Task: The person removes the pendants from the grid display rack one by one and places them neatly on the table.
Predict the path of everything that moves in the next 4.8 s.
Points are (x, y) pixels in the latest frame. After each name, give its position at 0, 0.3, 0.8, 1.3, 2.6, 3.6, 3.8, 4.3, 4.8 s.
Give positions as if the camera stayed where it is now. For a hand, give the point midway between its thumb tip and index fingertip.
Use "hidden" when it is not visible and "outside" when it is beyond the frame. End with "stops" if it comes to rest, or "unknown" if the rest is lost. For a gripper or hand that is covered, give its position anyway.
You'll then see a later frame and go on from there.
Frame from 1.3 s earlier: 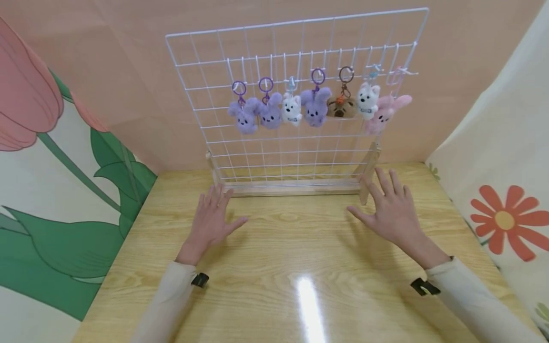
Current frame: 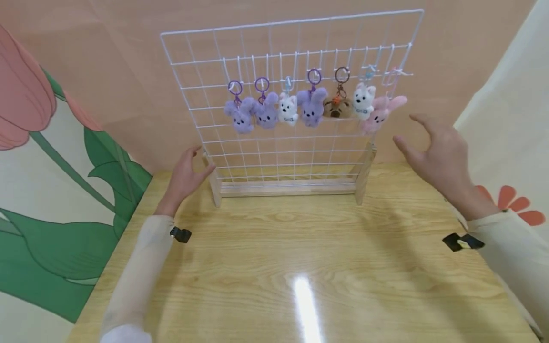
pink plush bunny pendant: (378, 115) (378, 115) (378, 115) (379, 115) (382, 114) (395, 124) (392, 130) (387, 156) (381, 176)
right hand: (414, 126) (421, 107) (420, 83) (408, 77) (414, 71) (427, 74) (427, 82) (419, 116) (409, 144)

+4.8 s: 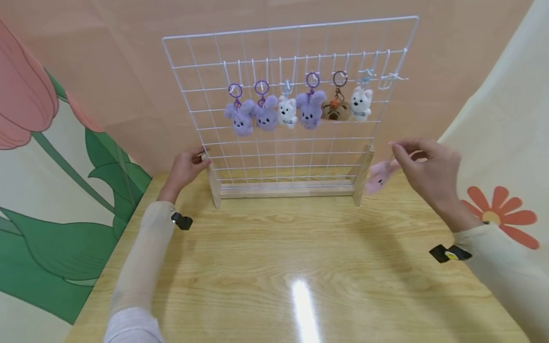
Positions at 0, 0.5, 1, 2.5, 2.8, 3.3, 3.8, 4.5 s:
pink plush bunny pendant: (378, 177) (366, 204) (367, 222) (357, 240) (353, 239) (349, 238) stops
right hand: (405, 146) (392, 176) (389, 201) (371, 213) (365, 211) (356, 215) (351, 216) (363, 196)

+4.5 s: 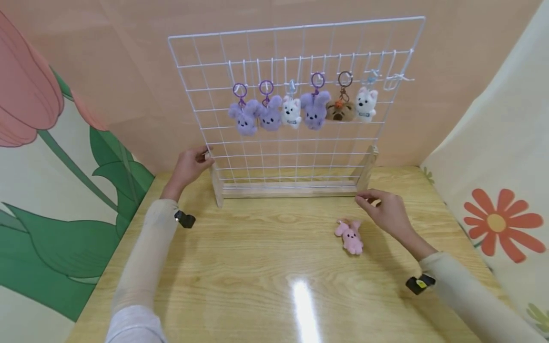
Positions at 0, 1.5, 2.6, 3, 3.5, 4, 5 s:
white plush dog pendant: (365, 105) (365, 105) (364, 104) (364, 105) (366, 106) (368, 108) (362, 142)
right hand: (367, 197) (392, 102) (380, 82) (381, 81) (385, 82) (389, 85) (381, 124)

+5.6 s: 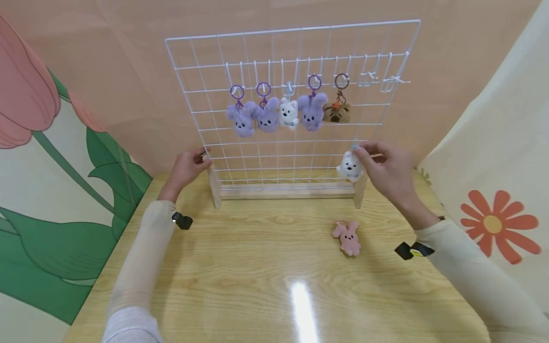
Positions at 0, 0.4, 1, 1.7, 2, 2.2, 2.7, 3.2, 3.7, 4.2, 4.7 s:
white plush dog pendant: (350, 167) (344, 179) (337, 201) (331, 226) (328, 236) (327, 241) (324, 249) (323, 245) stops
right hand: (366, 150) (360, 166) (353, 188) (345, 209) (340, 219) (339, 224) (335, 233) (333, 229) (332, 227) (331, 228) (336, 215)

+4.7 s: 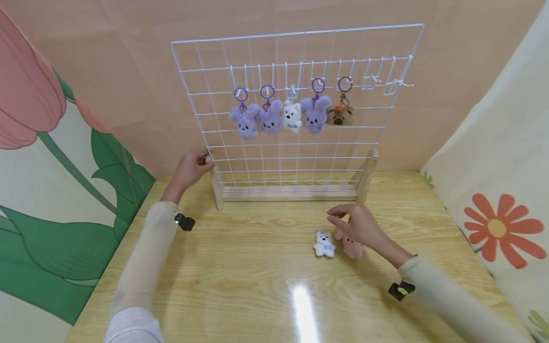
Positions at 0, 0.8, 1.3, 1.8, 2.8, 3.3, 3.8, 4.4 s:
brown plush capybara pendant: (341, 114) (341, 114) (341, 114) (341, 114) (340, 116) (340, 116) (343, 117) (343, 126)
right hand: (339, 217) (360, 156) (365, 121) (361, 98) (353, 91) (356, 91) (361, 92) (361, 101)

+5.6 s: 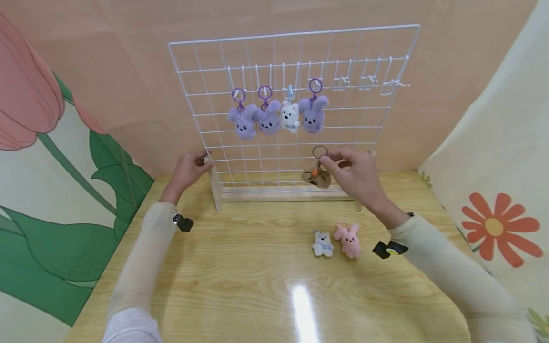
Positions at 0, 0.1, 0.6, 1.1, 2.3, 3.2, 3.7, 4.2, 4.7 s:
brown plush capybara pendant: (317, 177) (315, 182) (307, 202) (303, 219) (298, 256) (300, 248) (300, 244) stops
right hand: (332, 159) (330, 164) (322, 189) (316, 207) (311, 245) (309, 233) (308, 232) (308, 231) (315, 215)

